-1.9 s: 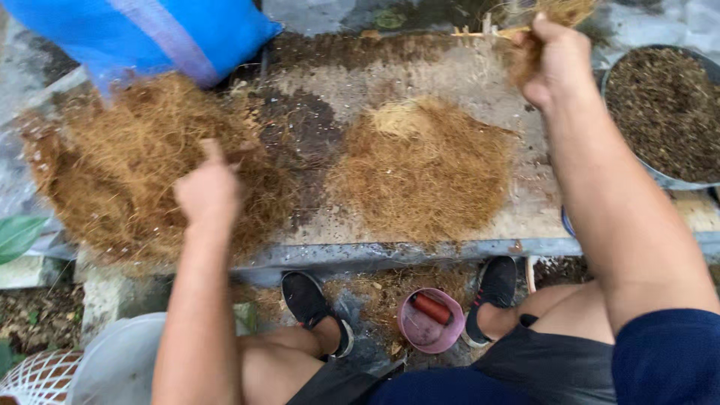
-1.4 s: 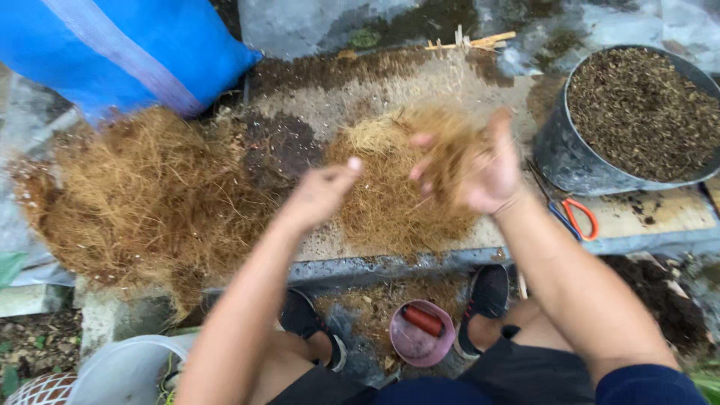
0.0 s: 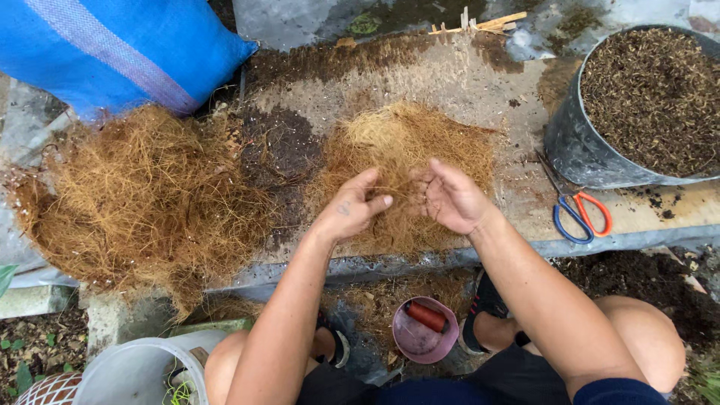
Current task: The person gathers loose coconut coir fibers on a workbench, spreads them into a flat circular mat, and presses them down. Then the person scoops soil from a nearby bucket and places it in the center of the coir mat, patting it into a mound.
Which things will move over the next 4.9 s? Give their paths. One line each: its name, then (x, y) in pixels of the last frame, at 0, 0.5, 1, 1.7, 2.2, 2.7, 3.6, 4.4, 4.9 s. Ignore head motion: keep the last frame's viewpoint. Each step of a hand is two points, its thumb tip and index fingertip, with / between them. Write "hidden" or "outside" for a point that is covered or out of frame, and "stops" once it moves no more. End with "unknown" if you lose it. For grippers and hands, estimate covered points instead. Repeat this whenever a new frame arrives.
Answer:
tuft of brown coir fibers: (399, 202) (404, 185) (400, 207) (505, 149) (476, 197) (522, 126) (390, 166) (388, 209) (392, 217)
left hand: (390, 199)/(391, 181) (395, 188)/(374, 153) (390, 174)/(385, 168) (372, 149)/(360, 127) (387, 192)/(392, 171) (323, 161)/(332, 159) (342, 160)/(355, 163) (382, 208)/(381, 208) (381, 201)/(382, 205)
right hand: (427, 169)/(407, 175) (425, 165)/(421, 155) (404, 183)/(401, 177) (515, 149)/(518, 156) (497, 186)/(496, 183) (538, 111)/(531, 94) (419, 164)/(413, 156) (391, 206)/(386, 200) (396, 215)/(404, 198)

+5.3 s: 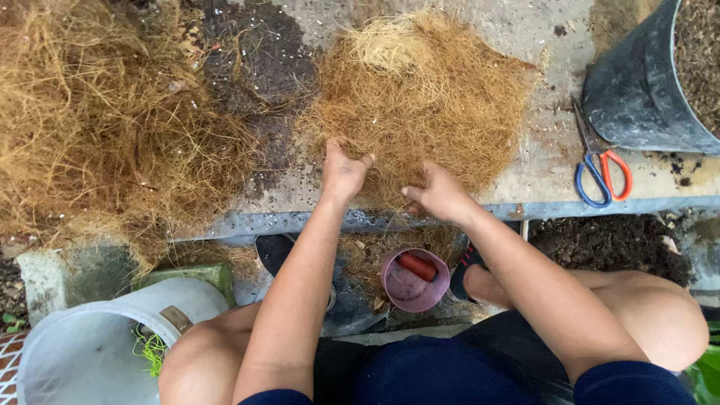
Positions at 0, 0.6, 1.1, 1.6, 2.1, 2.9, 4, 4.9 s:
round coir fiber mat: (422, 104) (419, 109) (424, 111) (420, 113) (420, 118) (418, 111) (423, 108) (429, 118)
left hand: (368, 156)/(337, 137) (360, 174)/(349, 144) (400, 148)/(393, 120) (397, 182)/(395, 146) (389, 197)/(396, 151) (380, 169)/(358, 130) (319, 95)/(287, 77) (336, 96)/(321, 88)
right hand: (404, 190)/(413, 168) (376, 218)/(391, 169) (384, 230)/(383, 193) (421, 221)/(401, 194) (441, 225)/(407, 204) (386, 201)/(399, 164) (345, 167)/(350, 128) (343, 173)/(348, 139)

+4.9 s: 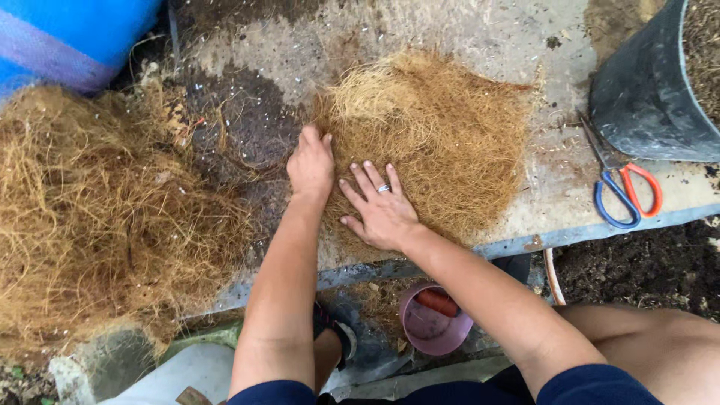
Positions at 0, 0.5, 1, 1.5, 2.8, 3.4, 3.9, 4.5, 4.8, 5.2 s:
round coir fiber mat: (425, 149) (412, 143) (403, 155) (407, 161) (410, 161) (406, 156) (412, 158) stops
left hand: (328, 136)/(311, 131) (280, 124)/(263, 120) (429, 141)/(408, 92) (433, 156)/(417, 105) (408, 118)/(367, 82) (407, 109)/(359, 77) (451, 140)/(421, 89) (452, 144)/(416, 91) (451, 145)/(413, 93) (463, 139)/(428, 84)
right hand: (343, 219)/(344, 181) (342, 208)/(346, 167) (392, 50)/(384, 32) (367, 91)/(358, 87) (381, 88)/(380, 84) (382, 18)/outside (415, 80)/(413, 48) (410, 77)/(406, 73) (410, 66)/(420, 59) (430, 84)/(434, 78)

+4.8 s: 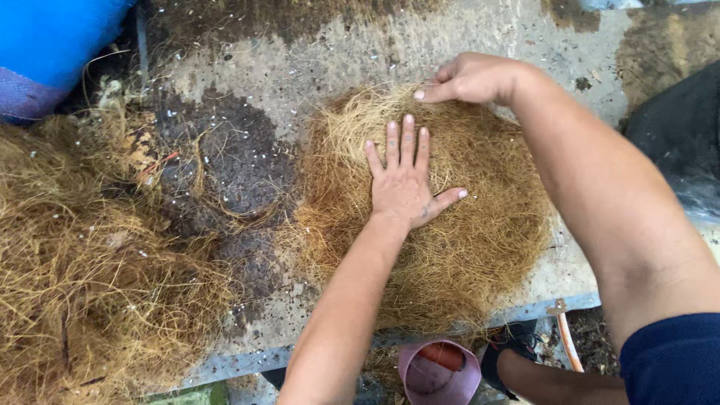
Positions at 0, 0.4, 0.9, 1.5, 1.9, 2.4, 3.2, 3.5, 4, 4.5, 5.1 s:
tuft of brown coir fibers: hidden hidden hidden hidden hidden hidden (53, 217) outside outside outside (646, 167)
round coir fiber mat: (423, 207) (418, 205) (417, 206) (429, 176) (433, 166) (421, 201) stops
left hand: (466, 191)/(424, 128) (480, 186)/(442, 120) (477, 191)/(435, 121) (468, 174)/(439, 108) (474, 183)/(448, 116) (229, 211)/(227, 160) (163, 306)/(167, 246) (194, 294)/(182, 238) (32, 289)/outside outside (471, 217)/(381, 118)
right hand: (421, 98)/(430, 89) (441, 117)/(444, 110) (440, 105)/(444, 101) (442, 74)/(447, 69) (441, 68)/(450, 60) (404, 115)/(398, 98) outside/(5, 206) outside outside outside (677, 207)/(627, 123)

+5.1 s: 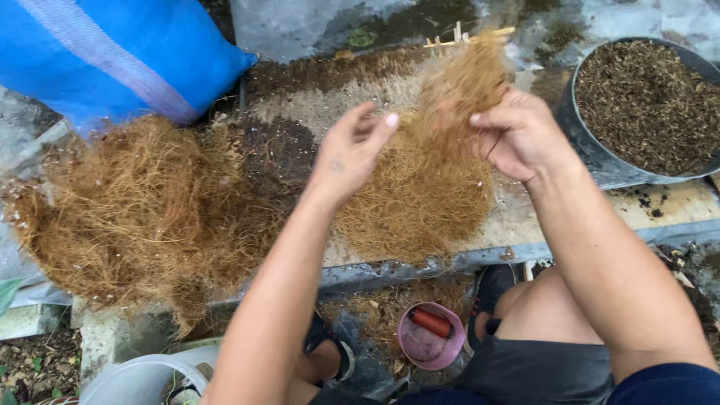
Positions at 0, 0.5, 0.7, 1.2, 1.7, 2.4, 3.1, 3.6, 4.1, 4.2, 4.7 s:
tuft of brown coir fibers: (461, 101) (483, 138) (478, 148) (494, 124) (489, 113) (488, 88) (395, 126) (394, 135) (393, 135) (393, 134) hidden
left hand: (397, 123)/(368, 106) (465, 144)/(459, 134) (473, 126)/(460, 127) (484, 88)/(461, 87) (471, 76)/(471, 71) (470, 79)/(468, 68) (378, 114)/(373, 112) (367, 122)/(360, 115) (408, 160)/(396, 148) (406, 144)/(395, 138) (421, 152)/(400, 126)
right hand: (473, 113)/(453, 87) (509, 127)/(498, 120) (495, 141)/(484, 134) (493, 137)/(490, 105) (495, 141)/(490, 131) (512, 109)/(503, 105) (414, 116)/(411, 118) (411, 130)/(411, 128) (409, 126)/(414, 129) (408, 128)/(414, 132) (417, 127)/(419, 125)

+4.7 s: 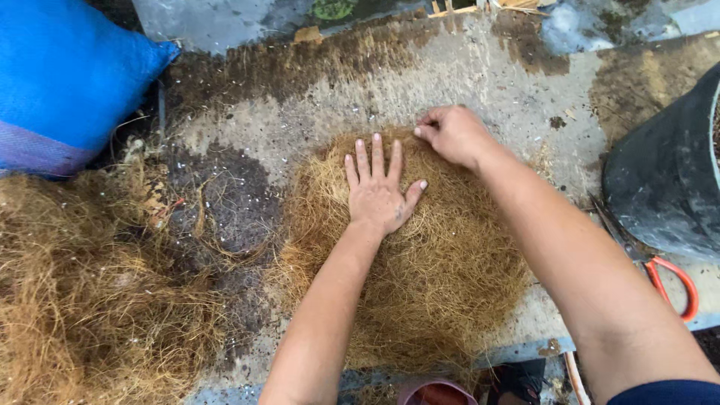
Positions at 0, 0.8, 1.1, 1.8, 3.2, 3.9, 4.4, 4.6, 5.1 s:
round coir fiber mat: (403, 250) (407, 247) (406, 245) (403, 238) (403, 235) (409, 234) stops
left hand: (425, 178)/(395, 137) (461, 214)/(439, 159) (461, 212)/(436, 154) (374, 232)/(368, 170) (320, 255)/(290, 196) (312, 214)/(285, 211) (263, 226)/(255, 241) (218, 261)/(195, 265) (317, 190)/(298, 197)
right hand: (419, 134)/(422, 128) (463, 180)/(481, 155) (474, 165)/(483, 162) (440, 203)/(440, 146) (393, 250)/(384, 183) (388, 238)/(384, 191) (388, 240)/(384, 192) stops

